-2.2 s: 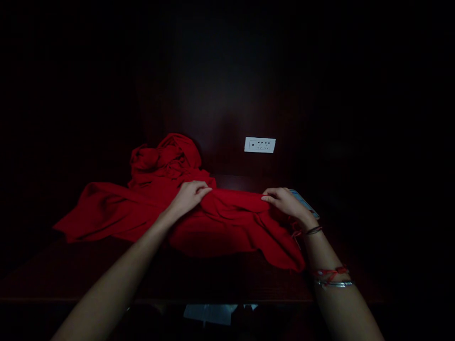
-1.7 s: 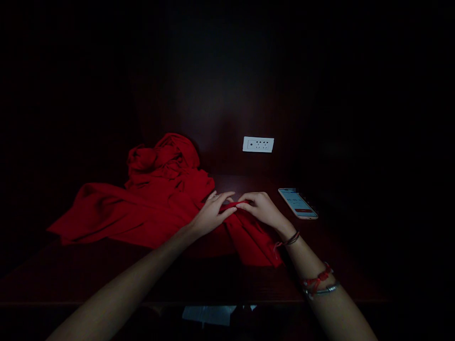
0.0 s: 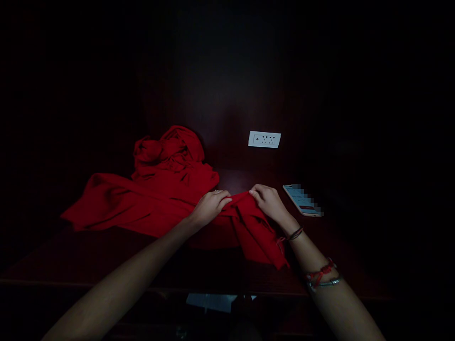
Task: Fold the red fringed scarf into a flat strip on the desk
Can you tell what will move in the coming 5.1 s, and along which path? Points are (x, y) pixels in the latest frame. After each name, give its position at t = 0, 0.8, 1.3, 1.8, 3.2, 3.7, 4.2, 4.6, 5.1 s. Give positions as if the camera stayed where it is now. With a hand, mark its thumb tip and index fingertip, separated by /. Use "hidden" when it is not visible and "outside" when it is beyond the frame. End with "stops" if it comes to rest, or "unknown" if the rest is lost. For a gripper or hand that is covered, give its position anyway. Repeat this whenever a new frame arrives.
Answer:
right hand: (248, 193)/(246, 196) (237, 201)/(236, 200) (238, 201)/(239, 190) (249, 192)/(248, 196) (246, 191)/(243, 196) (235, 202)/(233, 196) (243, 196)/(240, 185) (248, 189)/(245, 194) (235, 204)/(232, 199)

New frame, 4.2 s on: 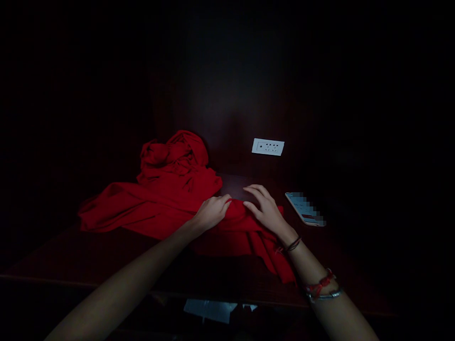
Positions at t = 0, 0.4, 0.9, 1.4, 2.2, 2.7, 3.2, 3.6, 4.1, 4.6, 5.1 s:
red fringed scarf: (193, 214) (196, 214) (197, 216) (200, 217) (208, 225) (238, 188) (214, 215) (214, 218) stops
left hand: (229, 202)/(231, 204) (229, 203)/(230, 205) (232, 205)/(232, 208) (235, 202)/(235, 203) (235, 203)/(233, 199) (244, 141)/(243, 140) (218, 197)/(218, 187) (224, 195)/(225, 196) stops
right hand: (247, 202)/(244, 191) (252, 195)/(248, 201) (238, 209)/(236, 204) (249, 200)/(246, 199) (250, 197)/(248, 203) (285, 101)/(282, 113) (239, 195)/(238, 200) (247, 198)/(245, 198) (239, 197)/(237, 202) (242, 195)/(237, 198) (238, 196)/(235, 199)

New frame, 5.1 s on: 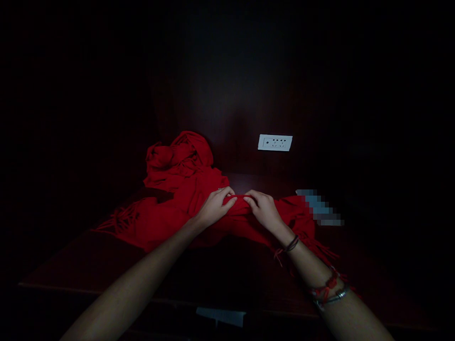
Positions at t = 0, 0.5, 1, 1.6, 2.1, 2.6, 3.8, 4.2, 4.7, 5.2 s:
red fringed scarf: (226, 220) (227, 219) (227, 218) (226, 219) (229, 213) (226, 215) (232, 225) (230, 222) (233, 226) (233, 225)
left hand: (235, 197)/(235, 199) (237, 198)/(237, 200) (235, 197)/(235, 199) (235, 196)/(236, 199) (225, 193)/(232, 191) (221, 196)/(228, 195) (236, 206)/(237, 206) (236, 207)/(232, 204) (245, 213)/(244, 207) (243, 209)/(241, 204)
right hand: (246, 197)/(243, 200) (240, 203)/(238, 198) (248, 199)/(245, 187) (247, 198)/(246, 190) (266, 183)/(265, 185) (257, 193)/(251, 194) (265, 189)/(260, 187) (245, 200)/(245, 199) (251, 201)/(251, 194) (256, 196)/(252, 189)

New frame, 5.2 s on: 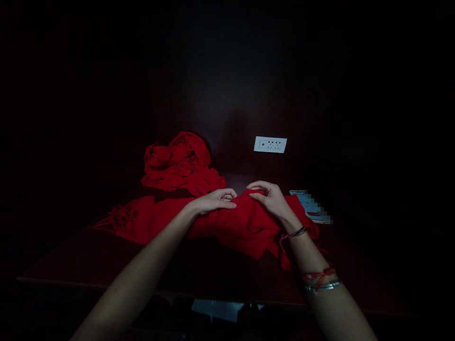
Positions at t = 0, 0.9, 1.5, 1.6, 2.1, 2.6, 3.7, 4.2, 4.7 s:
left hand: (238, 206)/(237, 202) (233, 200)/(229, 198) (221, 194)/(221, 192) (222, 194)/(222, 193) (234, 200)/(234, 201) (234, 196)/(226, 197) (241, 180)/(244, 182) (235, 185)/(235, 186) (226, 193)/(227, 193)
right hand: (250, 194)/(247, 188) (268, 182)/(265, 180) (272, 176)/(269, 178) (269, 181)/(265, 180) (247, 192)/(243, 196) (249, 189)/(246, 193) (295, 190)/(300, 188) (279, 183)/(295, 171) (239, 185)/(238, 190)

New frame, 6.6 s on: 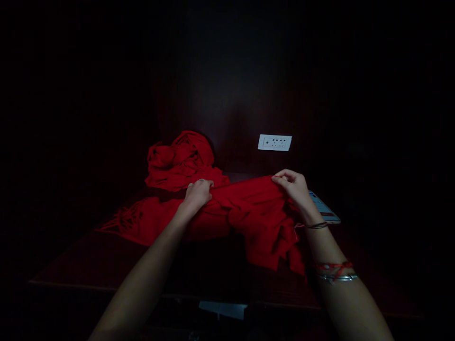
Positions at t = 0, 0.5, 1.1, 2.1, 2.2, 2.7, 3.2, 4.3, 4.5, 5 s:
red fringed scarf: (238, 208) (234, 212) (240, 204) (251, 198) (249, 206) (242, 212) (241, 214) (242, 201) stops
left hand: (208, 192)/(214, 189) (231, 185)/(231, 188) (207, 184)/(209, 182) (193, 190)/(200, 187) (198, 189)/(204, 188) (191, 181)/(189, 176) (234, 183)/(239, 184) (226, 169)/(227, 174) (224, 171)/(227, 174) (212, 169)/(217, 169)
right hand: (273, 178)/(274, 181) (247, 189)/(245, 191) (284, 171)/(280, 174) (291, 170)/(285, 170) (285, 177)/(280, 174) (255, 192)/(250, 191) (254, 182)/(253, 185) (253, 164)/(252, 171) (255, 171)/(253, 172) (267, 156)/(264, 163)

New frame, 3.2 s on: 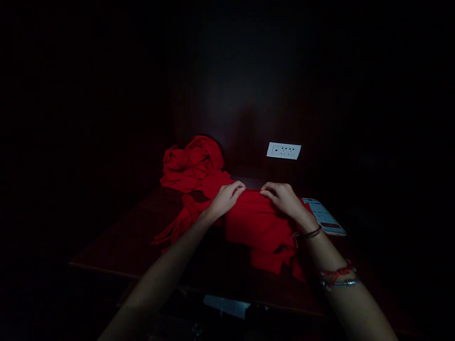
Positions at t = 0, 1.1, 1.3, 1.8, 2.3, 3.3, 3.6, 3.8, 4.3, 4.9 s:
red fringed scarf: (249, 220) (250, 208) (251, 209) (249, 206) (250, 214) (249, 210) (251, 210) (249, 212) (247, 213) (250, 218)
left hand: (244, 190)/(248, 191) (237, 177)/(237, 181) (235, 179)/(237, 181) (224, 175)/(228, 176) (228, 177)/(232, 179) (218, 177)/(224, 176) (223, 164)/(225, 168) (233, 169)/(234, 173) (235, 164)/(237, 167) (244, 192)/(244, 188)
right hand: (262, 190)/(261, 193) (262, 174)/(261, 180) (263, 180)/(262, 181) (276, 168)/(273, 173) (261, 179)/(256, 182) (257, 179)/(255, 181) (265, 174)/(263, 177) (249, 183)/(248, 172) (247, 190)/(244, 177) (255, 184)/(253, 183)

